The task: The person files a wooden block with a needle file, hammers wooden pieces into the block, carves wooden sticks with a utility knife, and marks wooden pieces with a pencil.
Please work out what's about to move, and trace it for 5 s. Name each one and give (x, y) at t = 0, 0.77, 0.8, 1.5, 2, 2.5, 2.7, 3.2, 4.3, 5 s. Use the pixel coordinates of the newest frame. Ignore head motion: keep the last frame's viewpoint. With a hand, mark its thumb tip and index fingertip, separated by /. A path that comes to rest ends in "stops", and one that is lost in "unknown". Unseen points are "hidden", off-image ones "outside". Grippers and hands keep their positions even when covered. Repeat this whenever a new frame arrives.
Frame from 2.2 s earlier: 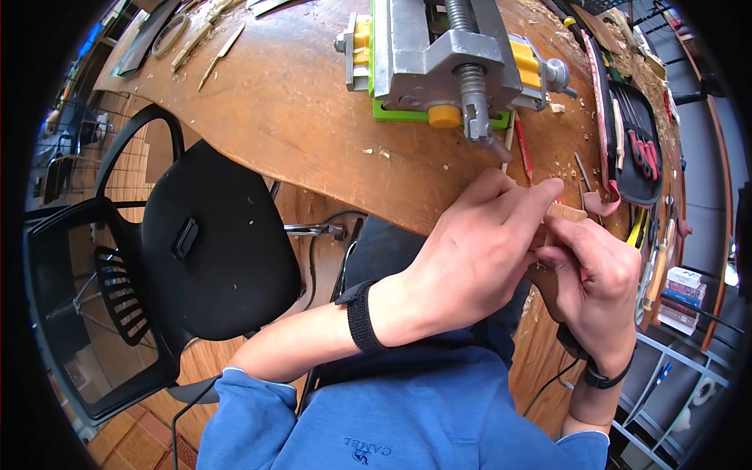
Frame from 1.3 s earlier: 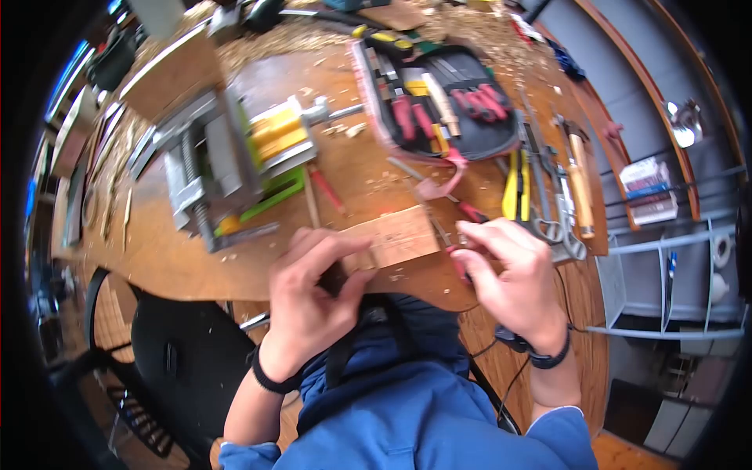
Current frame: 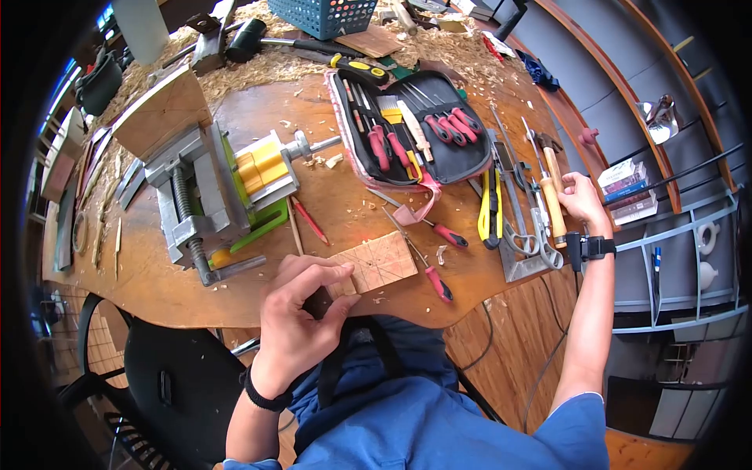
claw hammer with wooden handle: (552, 164) (460, 262) (453, 266) (403, 275) (591, 184) (581, 168) (547, 160) (520, 161) (424, 279) (427, 279)
file with light wooden handle: (550, 200) (550, 200) (550, 200) (550, 200) (579, 193) (573, 184) (540, 181) (512, 188) (513, 195) (513, 195)
right hand: (556, 193)/(565, 180) (467, 230)/(499, 246) (451, 234)/(486, 251) (452, 274)/(446, 254) (581, 202)/(581, 199) (570, 190)/(572, 200) (537, 189)/(539, 196) (514, 195)/(518, 206) (445, 293)/(443, 261) (450, 295)/(448, 270)

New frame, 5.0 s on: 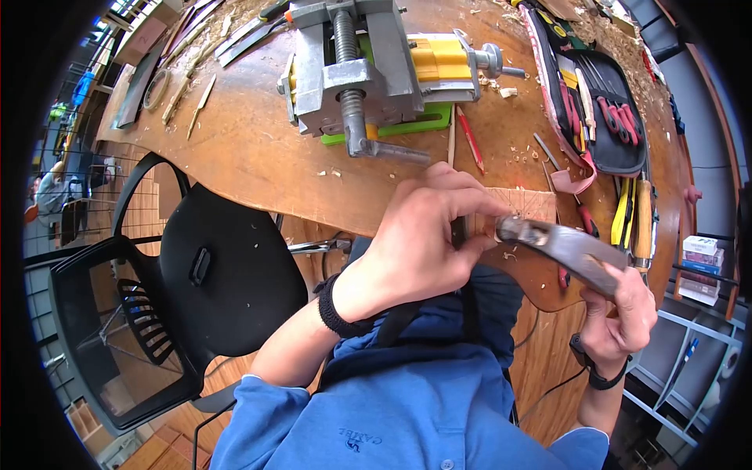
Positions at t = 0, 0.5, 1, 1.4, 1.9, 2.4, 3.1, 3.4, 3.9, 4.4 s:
wooden block with pencil lines: (511, 208) (527, 218) (519, 213) (517, 212) (518, 219) (517, 206) (510, 203) (514, 204) (515, 209) (516, 213)
small wooden peg: (483, 226) (501, 227) (491, 223) stops
claw hammer with wooden handle: (578, 258) (618, 235) (613, 186) (607, 188) (596, 218) (568, 258) (576, 252) (575, 262) (581, 256) (681, 225)
left hand: (469, 236)/(500, 210) (484, 238)/(506, 220) (480, 234)/(494, 223) (484, 228)/(494, 226) (486, 250)/(500, 157) (473, 233)/(496, 148) (479, 237)/(501, 164) (475, 238)/(502, 166) (478, 236)/(504, 167) (484, 245)/(509, 157)
right hand: (580, 284)/(600, 259) (608, 281)/(627, 253) (588, 245)/(600, 214) (582, 248)/(599, 215) (587, 271)/(611, 234) (577, 300)/(597, 272) (586, 299)/(604, 274) (585, 301)/(598, 274) (593, 290)/(600, 270) (664, 284)/(683, 256)

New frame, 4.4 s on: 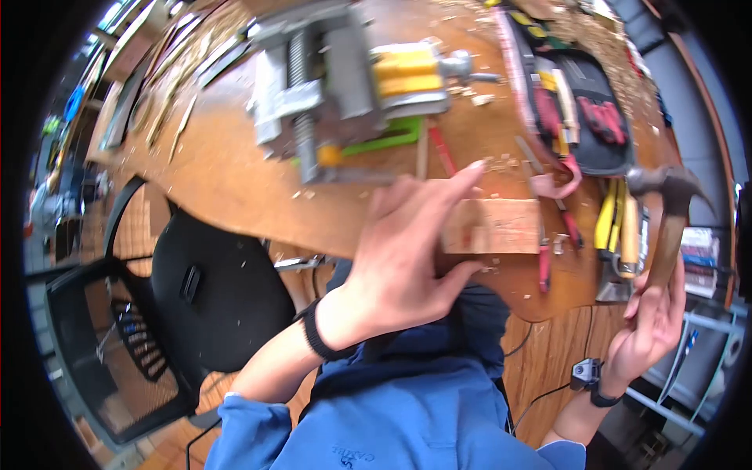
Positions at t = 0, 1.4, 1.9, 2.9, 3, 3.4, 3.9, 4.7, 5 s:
wooden block with pencil lines: (491, 226) (564, 226) (607, 293) (591, 265) (604, 280) (604, 291) (602, 293) (587, 288) (573, 297)
small wooden peg: (466, 233) (483, 192) (564, 303) (615, 231) (629, 259) (625, 276) (615, 263) (602, 250) (581, 280)
claw hammer with wooden handle: (672, 223) (667, 239) stops
left hand: (461, 260)/(480, 169) (521, 276)/(492, 127) (583, 340)/(665, 276) (580, 294)/(671, 91) (578, 282)/(618, 158) (571, 290)/(668, 135) unknown
right hand: (656, 287)/(675, 255) (597, 228)/(613, 204) (622, 283)/(633, 235) (606, 252)/(599, 213) (625, 261)/(618, 216) (624, 274)/(622, 225) (617, 265)/(627, 190) (597, 267)/(606, 245) (592, 278)/(603, 261)

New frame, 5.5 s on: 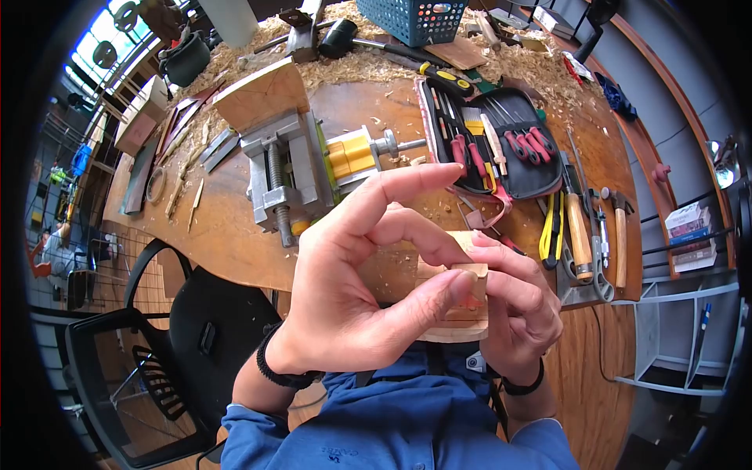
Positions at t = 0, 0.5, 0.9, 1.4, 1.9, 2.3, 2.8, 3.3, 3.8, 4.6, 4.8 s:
wooden block with pencil lines: (454, 294) (443, 297) (453, 277) (439, 267) (435, 272) (433, 273) (426, 256) stops
small wooden peg: (469, 287) (459, 288) (431, 287) (405, 285) (408, 293) (407, 293) (405, 265) stops
pointed flat wooden stick: (376, 213) (376, 213) (376, 213) (376, 213) (376, 213) (376, 213) (376, 213) (381, 212) (382, 234) (435, 295) (447, 302)
red pencil: (394, 210) (394, 210) (394, 210) (394, 210) (394, 210) (394, 210) (394, 210) (398, 211) (423, 215) (423, 207) (423, 207)
left hand: (475, 294)/(440, 167) (453, 285)/(430, 171) (445, 349)/(423, 263) (409, 311)/(409, 244) (387, 303)/(413, 246) (393, 304)/(396, 237) (395, 295)/(372, 224) (347, 272)/(363, 244) (351, 257)/(345, 254) (363, 291)/(355, 293) (372, 296)/(365, 301)
right hand: (473, 284)/(477, 268) (463, 287)/(468, 271) (460, 306)/(455, 292) (467, 292)/(480, 263) (468, 296)/(480, 261) (463, 299)/(477, 261) (491, 279)/(498, 262) (515, 256)/(514, 247) (525, 250)/(521, 241) (457, 308)/(473, 284) (465, 299)/(478, 289)

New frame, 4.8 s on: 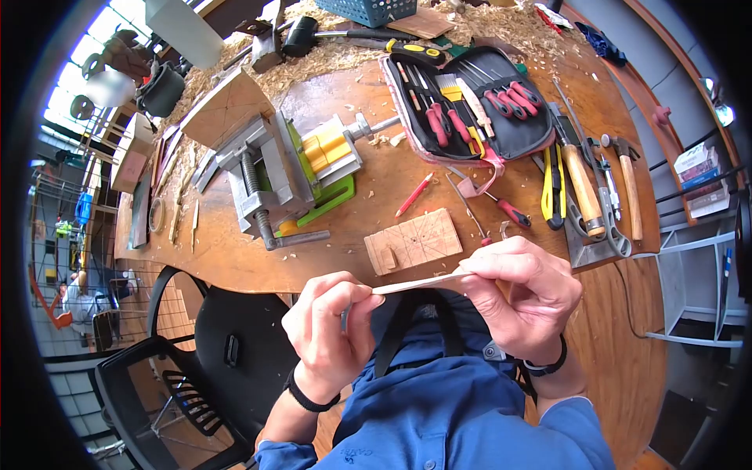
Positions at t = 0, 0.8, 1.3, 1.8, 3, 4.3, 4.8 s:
pointed flat wooden stick: (421, 283) (427, 259) (391, 255) (366, 260) (387, 251) (370, 242) (374, 243)
yellow and black utility knife: (552, 188) (552, 188) (556, 183) (595, 184) (455, 279) (478, 259) (479, 259)
left hand: (362, 285)/(354, 292) (431, 277)/(430, 275) (403, 267)/(421, 234) (388, 268)/(408, 225) (407, 276)/(413, 239) (389, 284)/(406, 220) (385, 277)/(411, 226)
right hand: (456, 276)/(465, 264) (546, 195)/(548, 191) (550, 197)/(565, 155) (579, 233)/(593, 167) (443, 313)/(447, 239) (459, 295)/(478, 225) (458, 292)/(476, 226)

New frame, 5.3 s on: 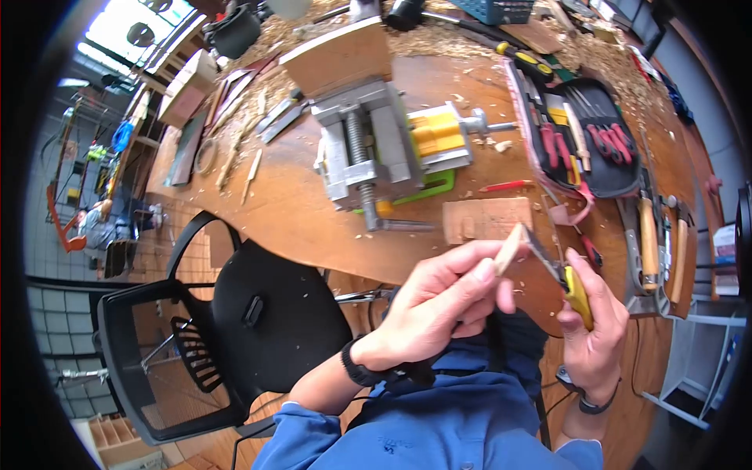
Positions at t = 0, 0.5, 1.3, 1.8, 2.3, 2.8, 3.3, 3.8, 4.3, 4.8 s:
pointed flat wooden stick: (505, 255) (502, 259) (505, 266) (499, 270) (500, 277) (500, 277) (509, 282) (508, 294) (502, 302) (504, 291)
yellow and black utility knife: (572, 289) (552, 296) (550, 301) (549, 300) (550, 305) (546, 307) (546, 308) (544, 317) (542, 321) (542, 315)
left hand: (488, 261)/(521, 245) (492, 273)/(517, 262) (504, 277)/(519, 270) (508, 292)/(513, 281) (522, 315)/(515, 283) (522, 321)/(510, 294) (525, 320)/(514, 291) (529, 333)/(513, 320) (527, 339)/(499, 322) (523, 330)/(513, 317)
right hand: (555, 315)/(573, 252) (530, 325)/(553, 258) (529, 333)/(553, 265) (528, 332)/(553, 264) (533, 338)/(554, 262) (530, 339)/(550, 266) (528, 341)/(550, 266) (529, 350)/(551, 273) (526, 350)/(553, 273) (521, 346)/(542, 273)

